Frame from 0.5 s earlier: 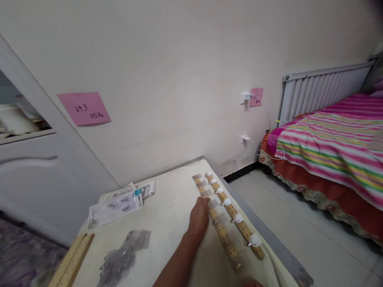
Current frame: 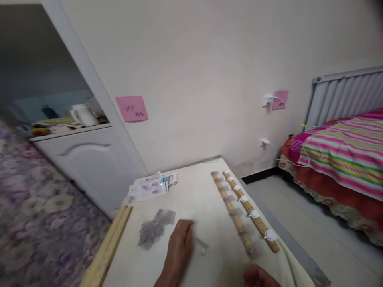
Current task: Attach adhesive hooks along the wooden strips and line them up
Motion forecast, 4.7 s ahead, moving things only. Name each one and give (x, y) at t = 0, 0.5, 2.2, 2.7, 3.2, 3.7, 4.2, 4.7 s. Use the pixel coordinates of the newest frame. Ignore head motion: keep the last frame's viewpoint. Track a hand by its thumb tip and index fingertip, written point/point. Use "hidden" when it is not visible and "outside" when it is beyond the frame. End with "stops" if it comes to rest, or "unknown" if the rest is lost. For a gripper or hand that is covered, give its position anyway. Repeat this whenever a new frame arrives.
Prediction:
perforated wooden strip: (114, 243) (114, 243) outside outside outside outside outside outside
left hand: (191, 229)/(195, 227) outside outside outside outside outside outside unknown

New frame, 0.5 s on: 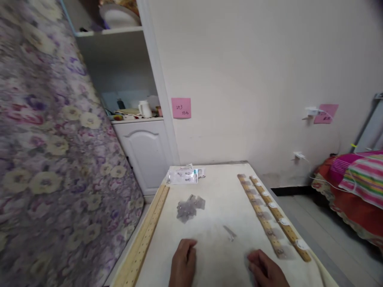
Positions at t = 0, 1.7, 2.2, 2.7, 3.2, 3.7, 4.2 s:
perforated wooden strip: (150, 231) (141, 248) (140, 253) (142, 248) (147, 247) (161, 248) (180, 255)
left hand: (194, 247)/(197, 245) outside outside outside outside outside/(158, 269) unknown

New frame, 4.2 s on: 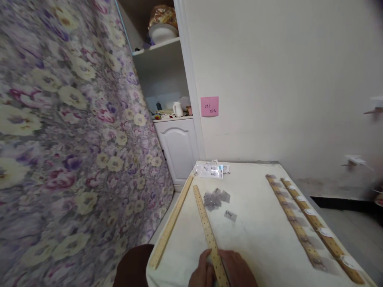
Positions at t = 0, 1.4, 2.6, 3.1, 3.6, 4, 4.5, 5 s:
perforated wooden strip: (209, 233) (229, 235) (224, 242) (224, 244) (225, 247) (223, 243) (223, 241) (226, 243)
right hand: (223, 280)/(218, 255) (283, 268)/(271, 254) (284, 263)/(269, 251) (286, 267)/(274, 257) (286, 268)/(272, 256) (284, 266)/(271, 254) (284, 265)/(271, 253) (242, 221)/(240, 221)

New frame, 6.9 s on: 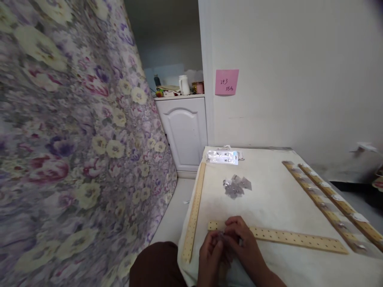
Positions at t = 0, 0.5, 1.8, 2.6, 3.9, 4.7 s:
clear adhesive hook: (222, 235) (222, 235) (213, 226) stops
left hand: (222, 239)/(224, 236) (218, 237)/(219, 240) (212, 240)/(211, 237) (213, 251)/(214, 237) (210, 253)/(212, 232) (209, 250)/(212, 231)
right hand: (226, 236)/(226, 238) (226, 233)/(225, 235) (219, 216)/(217, 216) (218, 218)/(216, 218) (218, 217)/(217, 218) (215, 223)/(214, 213)

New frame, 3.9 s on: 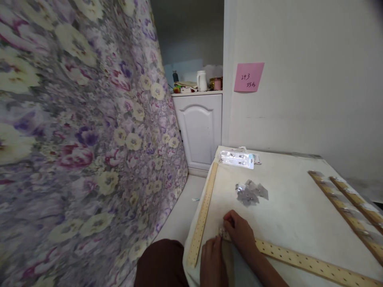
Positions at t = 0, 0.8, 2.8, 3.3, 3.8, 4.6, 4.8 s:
clear adhesive hook: hidden hidden (258, 194) (261, 206) (267, 217) (284, 224) (284, 227)
clear adhesive hook: hidden hidden hidden hidden (256, 213) (264, 215) (275, 227)
right hand: (228, 223)/(227, 224) (224, 229)/(224, 218) (262, 199)/(259, 199) (270, 211)/(268, 214) (274, 221)/(275, 223) (297, 230)/(293, 232) (294, 233)/(291, 235)

